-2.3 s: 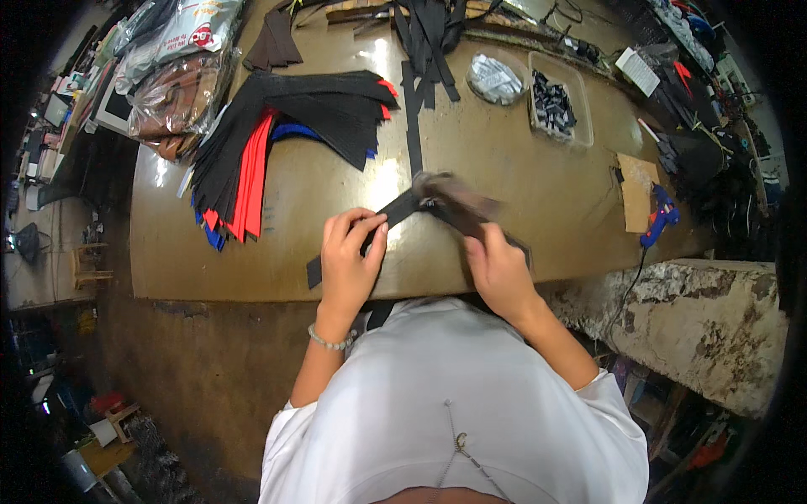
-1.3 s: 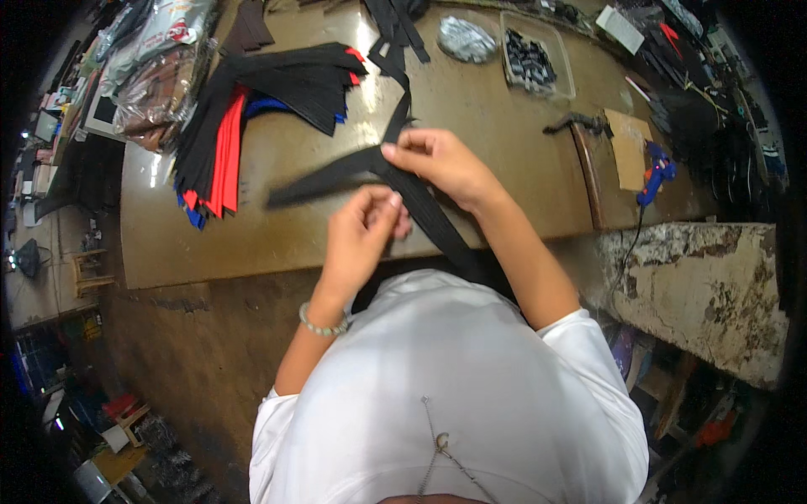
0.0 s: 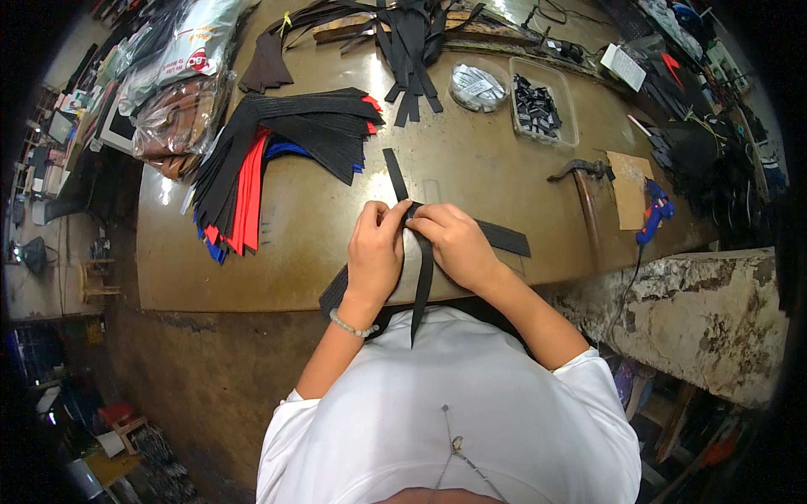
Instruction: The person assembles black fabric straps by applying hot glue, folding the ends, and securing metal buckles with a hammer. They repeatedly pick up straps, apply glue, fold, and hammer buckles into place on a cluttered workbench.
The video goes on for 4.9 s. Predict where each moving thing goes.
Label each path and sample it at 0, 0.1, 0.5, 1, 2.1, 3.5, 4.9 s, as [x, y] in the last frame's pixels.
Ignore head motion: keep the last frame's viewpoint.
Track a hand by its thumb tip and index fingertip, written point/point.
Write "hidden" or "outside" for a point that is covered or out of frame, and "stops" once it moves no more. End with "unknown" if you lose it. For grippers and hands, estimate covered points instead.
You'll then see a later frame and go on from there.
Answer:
blue hot glue gun: [656, 209] [656, 209] [657, 206] [521, 177] [632, 167] [643, 199] [643, 199]
black Y-shaped strap assembly: [411, 213] [411, 213] [407, 213] [413, 206] [414, 205] [421, 190] [421, 190]
small white label: hidden hidden hidden hidden hidden [412, 224] [423, 239]
small stack of white labels: hidden hidden hidden hidden hidden [395, 216] [376, 261]
left hand: [398, 227]/[405, 204] [396, 227]/[405, 203] [390, 215]/[393, 209] [396, 233]/[406, 211] [409, 250]/[399, 219] [403, 223]/[401, 215] [414, 242]/[416, 241]
right hand: [432, 237]/[413, 223] [429, 243]/[415, 234] [628, 212]/[636, 230] [522, 203]/[536, 179] [619, 170]/[627, 174] [418, 233]/[413, 220] [428, 245]/[421, 228]

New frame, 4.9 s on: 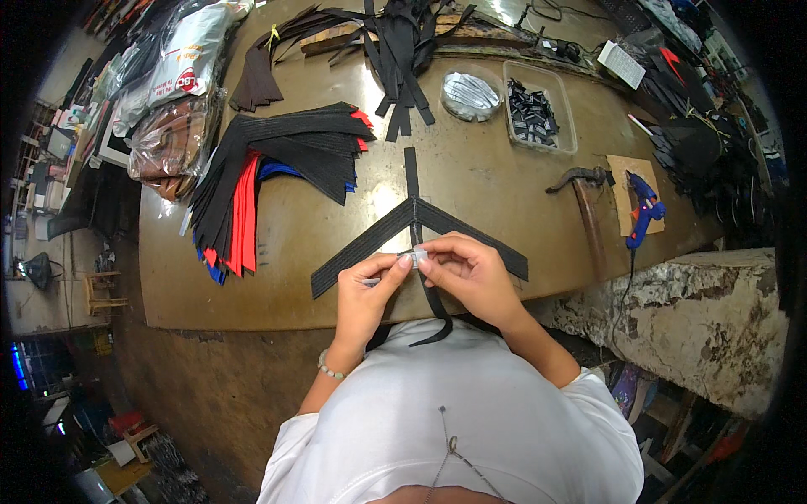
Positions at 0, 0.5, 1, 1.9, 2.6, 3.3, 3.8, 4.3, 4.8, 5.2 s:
wooden-handled hammer: [585, 210] [585, 210] [585, 210] [585, 210] [585, 210] [585, 210] [585, 210] [587, 206] [450, 211] [522, 208]
small white label: [417, 258] [418, 265] [414, 215] [417, 210] [421, 209] [413, 214] [410, 212] [407, 210] [409, 208] [426, 215]
small stack of white labels: [371, 281] [370, 283] [382, 230] hidden hidden hidden hidden hidden hidden hidden
left hand: [408, 262]/[411, 259] [407, 268]/[405, 263] [405, 216]/[397, 217] [405, 215]/[393, 205] [407, 216]/[397, 210] [406, 217]/[402, 213] [417, 218]/[409, 202] [396, 220]/[394, 197] [384, 233]/[379, 218] [403, 235]/[392, 221]
right hand: [422, 265]/[415, 248] [423, 265]/[416, 258] [414, 213]/[425, 212] [415, 257]/[429, 236] [443, 270]/[431, 262] [421, 189]/[413, 181] [424, 176]/[418, 171] [582, 211]/[597, 211] [449, 229]/[457, 222] [523, 210]/[530, 213]

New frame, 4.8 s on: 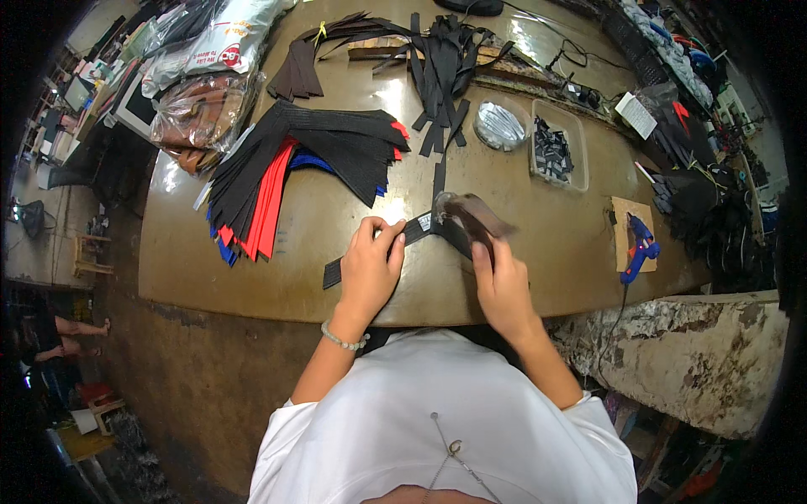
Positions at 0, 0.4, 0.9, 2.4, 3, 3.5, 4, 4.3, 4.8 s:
wooden-handled hammer: [474, 227] [530, 236] [592, 261] stops
blue hot glue gun: [641, 246] [641, 246] [641, 246] [641, 246] [641, 246] [641, 246] [644, 241] [648, 233] [469, 206]
black Y-shaped strap assembly: [435, 222] [443, 232] [138, 177] [168, 240] stops
narrow black strap: hidden hidden hidden [397, 172] [393, 231] [424, 223] stops
small white label: [425, 222] [442, 231] [133, 190] [167, 246] stops
small stack of white labels: hidden hidden hidden [352, 217] hidden hidden [390, 297] stops
left hand: [405, 240]/[401, 226] [422, 245]/[414, 230] [129, 223]/[128, 219] [389, 208]/[384, 212] [411, 299]/[404, 301] [421, 305]/[414, 298] [423, 323]/[423, 293] stops
right hand: [471, 243]/[478, 238] [534, 237]/[538, 240] [596, 249]/[594, 245] outside [411, 269]/[398, 285] [422, 148]/[423, 137] [633, 243]/[644, 265] [635, 230]/[655, 232] [466, 223]/[476, 188]

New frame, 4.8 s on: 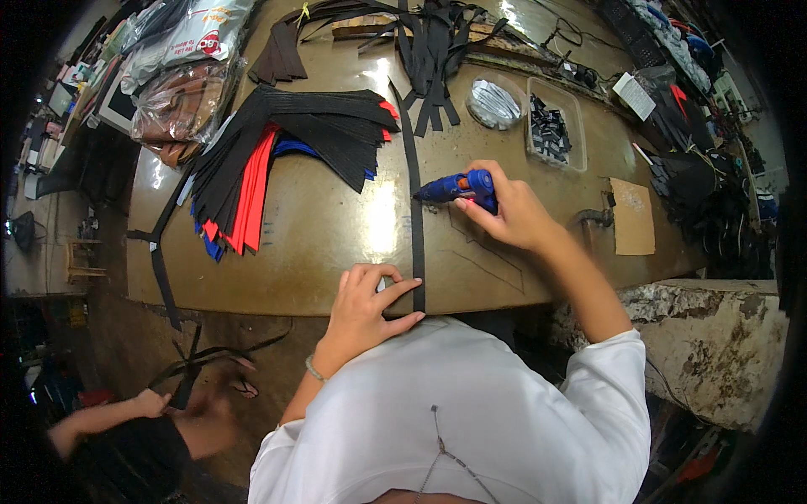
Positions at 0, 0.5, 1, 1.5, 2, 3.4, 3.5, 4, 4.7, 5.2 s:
wooden-handled hammer: [588, 239] [588, 239] [588, 239] [588, 239] [588, 239] [588, 239] [588, 239] [599, 258] [606, 196] [606, 196]
blue hot glue gun: [464, 189] [480, 211] [471, 189] [647, 198] [644, 224] [644, 224] [644, 224] [644, 224] [649, 193] [470, 186]
black V-shaped fabric piece: hidden hidden hidden hidden [256, 91] [413, 212] stops
left hand: [415, 313]/[416, 283] [416, 313]/[416, 282] [416, 316]/[416, 284] [382, 271]/[369, 236] [260, 112]/[237, 97] [398, 223]/[385, 207] [394, 224]/[386, 205] [387, 228]/[410, 211] [397, 225]/[395, 211] [397, 224]/[397, 209]
right hand: [461, 207]/[471, 169] [475, 227]/[486, 188] [468, 203]/[481, 169] [641, 196]/[657, 197] [624, 207]/[620, 203] [428, 220]/[428, 207] [425, 224]/[424, 210] [585, 267]/[603, 259] [634, 195]/[651, 196] [459, 204]/[481, 180]

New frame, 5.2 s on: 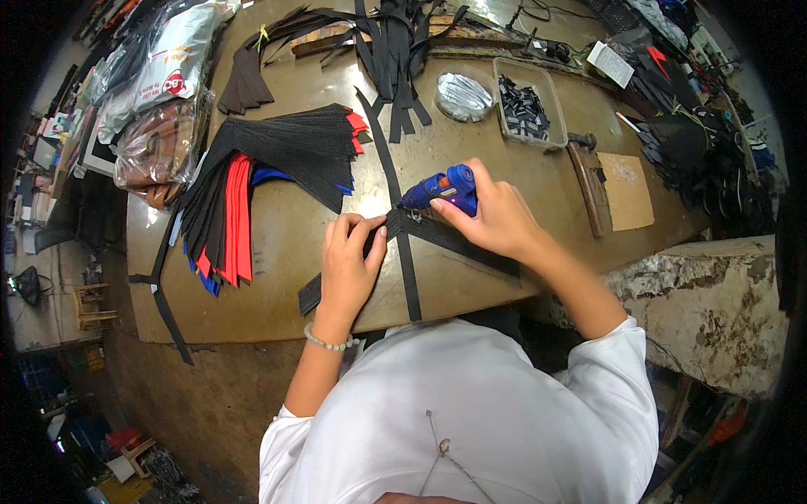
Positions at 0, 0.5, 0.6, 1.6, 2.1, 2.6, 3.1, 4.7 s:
blue hot glue gun: [445, 189] [539, 181] [648, 187] [643, 208] stops
small black tag: hidden hidden hidden [485, 205] [451, 217] [419, 228] [390, 239] [391, 239]
left hand: [382, 234]/[380, 220] [382, 233]/[380, 218] [381, 233]/[379, 219] [380, 242]/[374, 228] [387, 241]/[376, 248] [385, 234]/[371, 246] [385, 245]/[384, 229] [399, 241]/[390, 220]
right hand: [440, 206]/[460, 178] [539, 204]/[552, 184] [632, 181]/[644, 188] [504, 209]/[482, 193] [434, 242]/[433, 228] [430, 255]/[428, 243] [437, 311]/[411, 297] [398, 205]/[398, 196]

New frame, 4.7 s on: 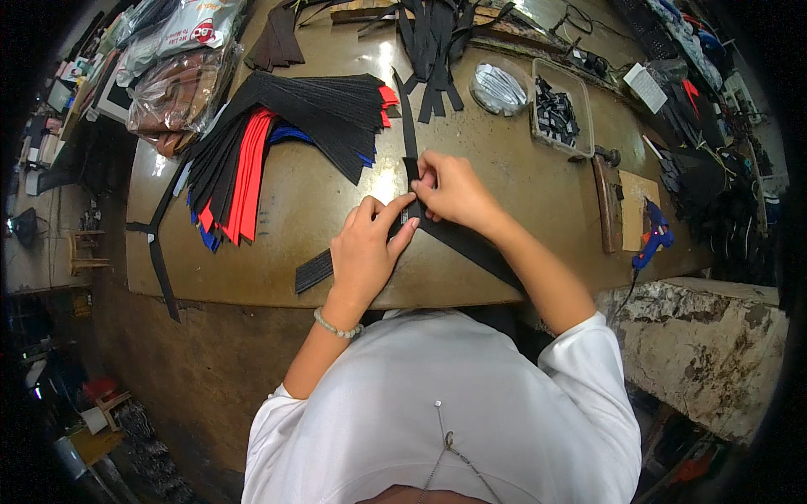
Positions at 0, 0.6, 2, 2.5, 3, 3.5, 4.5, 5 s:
wooden-handled hammer: [607, 197] [607, 197] [570, 188] [575, 198] stops
blue hot glue gun: [656, 233] [656, 233] [656, 233] [656, 233] [656, 233] [656, 233] [656, 204] [496, 189]
narrow black strap: [412, 176] [410, 178] [430, 163] [453, 175] [459, 155] [428, 226] [432, 225] [433, 222]
black V-shaped fabric piece: [415, 214] [411, 217] [433, 201] [445, 216] [432, 217] [428, 219] [431, 218] [433, 211]
left hand: [413, 223]/[407, 199] [396, 230]/[398, 215] [404, 231]/[397, 219] [427, 219]/[429, 203] [419, 213]/[411, 209] [411, 216]/[412, 207] [413, 239]/[411, 230] [415, 232]/[415, 221]
right hand: [417, 186]/[418, 177] [502, 185]/[506, 158] [552, 198]/[554, 184] [436, 222]/[433, 224] [437, 202]/[429, 172] [438, 237]/[433, 222] [652, 197]/[658, 204] [487, 200]/[503, 168]

